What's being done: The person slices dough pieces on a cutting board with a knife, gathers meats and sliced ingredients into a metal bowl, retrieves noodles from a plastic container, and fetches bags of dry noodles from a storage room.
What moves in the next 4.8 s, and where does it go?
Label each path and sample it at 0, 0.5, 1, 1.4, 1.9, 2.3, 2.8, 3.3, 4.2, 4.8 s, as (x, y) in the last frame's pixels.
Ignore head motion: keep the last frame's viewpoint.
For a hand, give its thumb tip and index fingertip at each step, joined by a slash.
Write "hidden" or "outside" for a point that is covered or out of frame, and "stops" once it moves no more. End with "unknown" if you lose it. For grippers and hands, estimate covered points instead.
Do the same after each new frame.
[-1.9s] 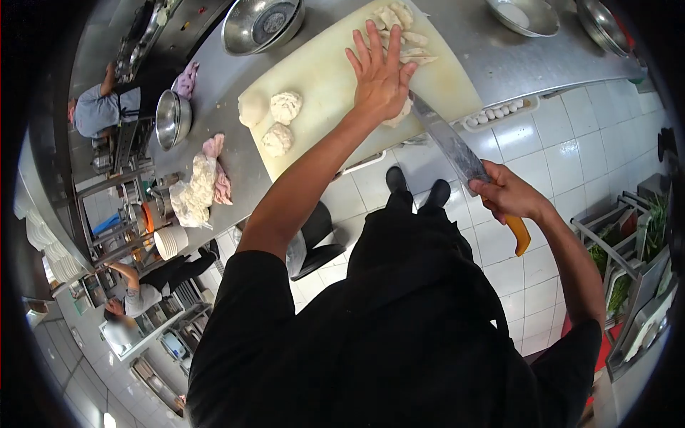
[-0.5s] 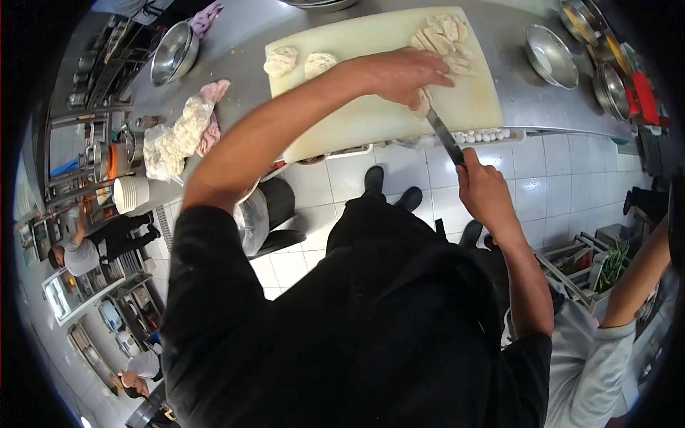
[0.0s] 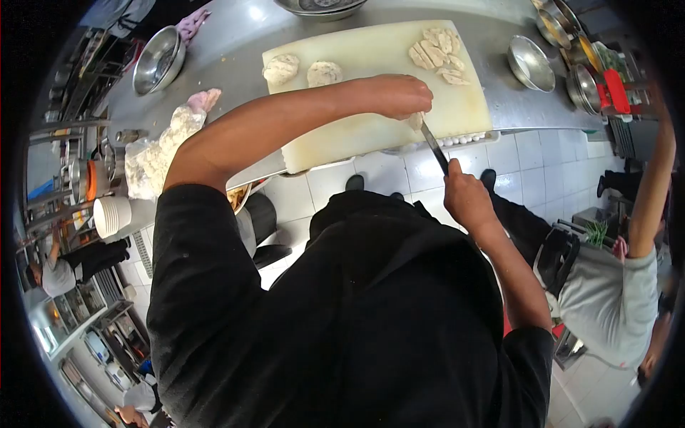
large knife with orange handle: (440, 157) (432, 163) (448, 168) (447, 166) (443, 165) (431, 142) (436, 156) (428, 130) (421, 127) (414, 128)
pale dough piece: (415, 119) (415, 122) (404, 98) (404, 98) (407, 102) (408, 98) (407, 98) (403, 97) (401, 96) (406, 88)
left hand: (408, 110)/(417, 109) (407, 107)/(416, 107) (399, 98)/(398, 78) (396, 114)/(401, 95) (406, 100)/(407, 95) (406, 100)/(405, 95) (398, 98)/(397, 94) (394, 97)/(394, 93) (387, 99)/(387, 97) (392, 96)/(392, 92)
right hand: (450, 180)/(456, 176) (438, 181)/(444, 177) (454, 192)/(459, 182) (453, 193)/(459, 181) (450, 191)/(456, 185) (441, 167)/(444, 162) (445, 182)/(452, 177) (436, 153)/(443, 149) (432, 153)/(439, 147) (431, 156)/(431, 145)

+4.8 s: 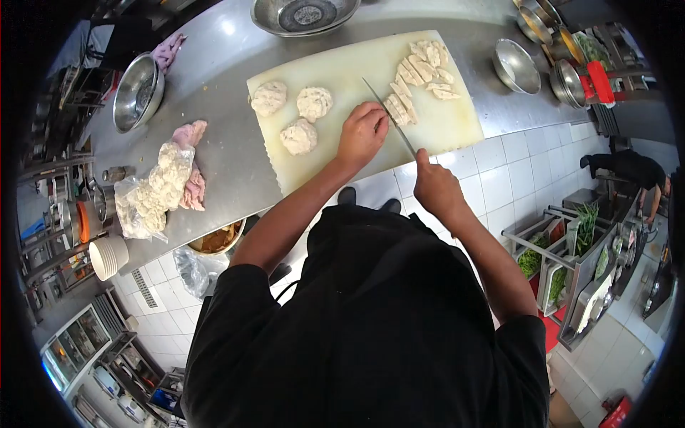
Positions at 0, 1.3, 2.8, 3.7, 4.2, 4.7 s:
large knife with orange handle: (410, 149) (406, 98) (516, 118) stops
small steel mixing bowl: (568, 83) (568, 83) (612, 105) (617, 121) stops
left hand: (385, 119)/(385, 114) (432, 75)/(424, 68) (619, 125)/(622, 124) (619, 128)/(616, 125) (623, 131)/(621, 129) (625, 130)/(624, 130)
right hand: (428, 176)/(427, 165) (530, 143)/(520, 140) (595, 71)/(594, 70) (609, 72)/(607, 68) (622, 115)/(620, 113) (626, 112)/(624, 111)

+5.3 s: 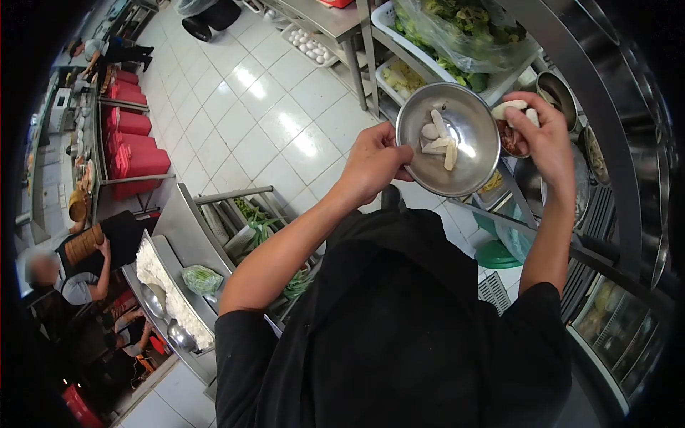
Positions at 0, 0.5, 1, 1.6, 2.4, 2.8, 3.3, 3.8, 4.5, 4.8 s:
small steel mixing bowl: (447, 139) (462, 152) (481, 151) (481, 151) (493, 157) (487, 163) (438, 150) (444, 131) (367, 172) (255, 329)
handful of pale sliced strips: (440, 140) (454, 151) (474, 150) (471, 151) (482, 155) (476, 167) (433, 166) (441, 146) (374, 186) (267, 333)
handful of white round chunks: hidden hidden hidden hidden hidden (525, 144) (486, 134) (433, 127) (353, 175) (252, 334)
left hand: (411, 152)/(403, 151) (420, 164)/(413, 161) (439, 156)/(434, 153) (444, 159)/(435, 155) (457, 160)/(449, 156) (454, 164)/(446, 159) (402, 156)/(398, 151) (404, 144)/(402, 139) (356, 208)/(344, 206) (278, 352)/(273, 352)
right hand: (511, 113)/(507, 105) (566, 93)/(573, 91) (577, 97)/(574, 91) (601, 126)/(606, 128) (619, 153)/(613, 148) (526, 130)/(531, 125) (484, 123)/(493, 113) (524, 115)/(530, 108) (572, 106)/(573, 100) (303, 135)/(298, 123)

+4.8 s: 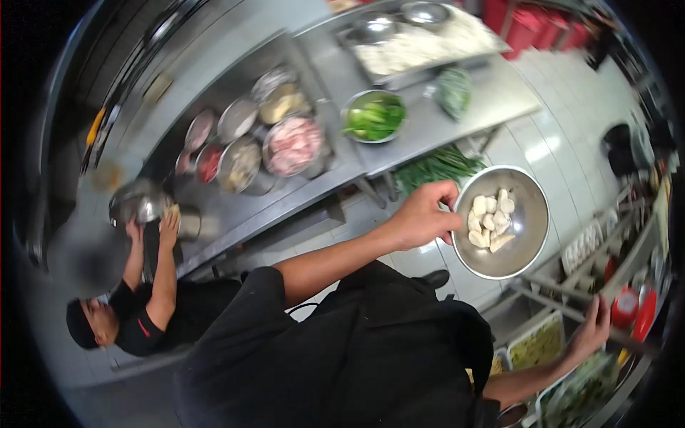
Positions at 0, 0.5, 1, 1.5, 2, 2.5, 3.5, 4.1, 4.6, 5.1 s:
small steel mixing bowl: (500, 223) (303, 121) (301, 118) (300, 122) (307, 134) (300, 144) (260, 157) (295, 152) (324, 146) (452, 150)
handful of pale sliced strips: (491, 232) (301, 136) (299, 134) (297, 138) (304, 150) (297, 160) (260, 170) (293, 165) (322, 159) (453, 164)
handful of white round chunks: (489, 209) (293, 125) (292, 123) (291, 125) (298, 137) (292, 145) (255, 157) (289, 150) (318, 141) (448, 145)
handful of raw shrimp: hidden hidden hidden hidden (244, 185) (242, 170) (251, 151) (287, 140) (315, 132) hidden
left hand: (459, 228)/(454, 218) (231, 125)/(233, 124) (245, 168)/(243, 149) (252, 176)/(253, 168) (243, 190)/(242, 186) (240, 171)/(241, 168) (223, 155)/(229, 139) (259, 185)/(262, 181) (259, 178)/(261, 169) (444, 128)/(455, 103)
right hand: (589, 302)/(592, 294) (327, 116)/(328, 115) (319, 113)/(324, 112) (318, 117)/(324, 113) (325, 132)/(331, 127) (319, 143)/(326, 138) (282, 154)/(285, 150) (319, 150)/(322, 145) (358, 146)/(358, 140) (496, 151)/(488, 149)

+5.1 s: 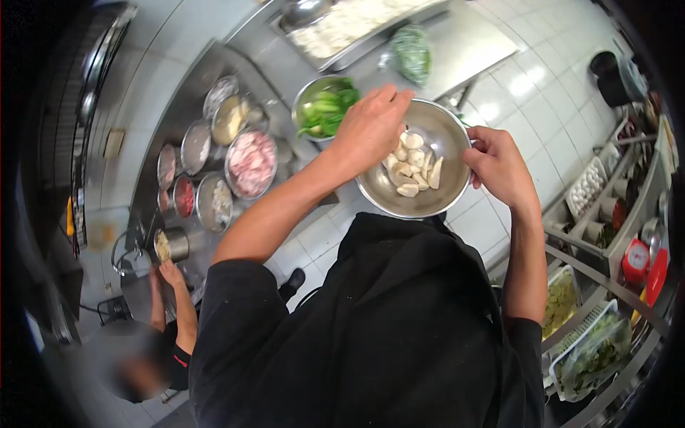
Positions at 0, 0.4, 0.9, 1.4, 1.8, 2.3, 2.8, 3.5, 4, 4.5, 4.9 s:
small steel mixing bowl: (413, 158) (519, 161) (535, 171) (527, 127) (506, 124) (551, 117) (604, 91) hidden hidden hidden hidden
handful of pale sliced strips: (416, 175) (520, 176) (528, 182) (519, 141) (492, 134) (547, 129) (606, 101) hidden hidden hidden hidden
handful of white round chunks: (408, 153) (518, 155) (522, 167) (510, 120) (483, 116) (544, 110) (603, 87) hidden hidden hidden hidden
handful of raw shrimp: hidden hidden hidden hidden hidden (545, 98) (579, 35) hidden hidden hidden hidden
left hand: (401, 128)/(410, 95) (518, 128)/(528, 107) (535, 108)/(549, 100) (220, 195)/(216, 188) (227, 193)/(224, 186) (410, 47)/(398, 26) (586, 81)/(578, 71) unknown
right hand: (467, 153)/(457, 147) (558, 171)/(549, 167) (561, 193)/(556, 192) (558, 161)/(556, 156) (539, 155)/(536, 145) (583, 143)/(576, 134) (624, 114)/(619, 107) (629, 110)/(628, 109) unknown

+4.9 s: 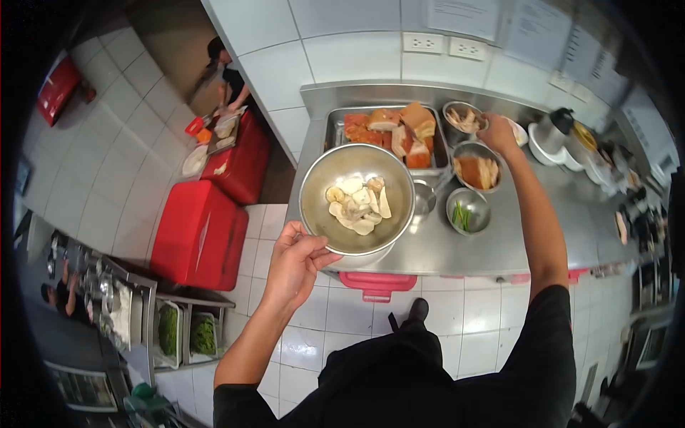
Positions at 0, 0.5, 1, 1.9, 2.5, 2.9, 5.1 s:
small steel mixing bowl: (356, 199) (425, 117) (445, 117) (475, 125) outside outside hidden
handful of pale sliced strips: (365, 210) (431, 125) (448, 126) hidden hidden hidden hidden
handful of white round chunks: (351, 196) (418, 119) (437, 120) (461, 133) hidden hidden hidden
handful of raw shrimp: (336, 195) (408, 115) (428, 116) hidden hidden hidden hidden
handful of cooked meat strips: (463, 118) (463, 118) (460, 108) (483, 125) outside outside hidden
left hand: (322, 237)/(312, 231) (410, 138)/(402, 135) (433, 130)/(425, 129) (464, 146)/(453, 146) outside outside unknown
right hand: (481, 134)/(481, 119) (456, 127)/(455, 120) (459, 111)/(458, 108) (470, 102)/(466, 99) outside outside unknown

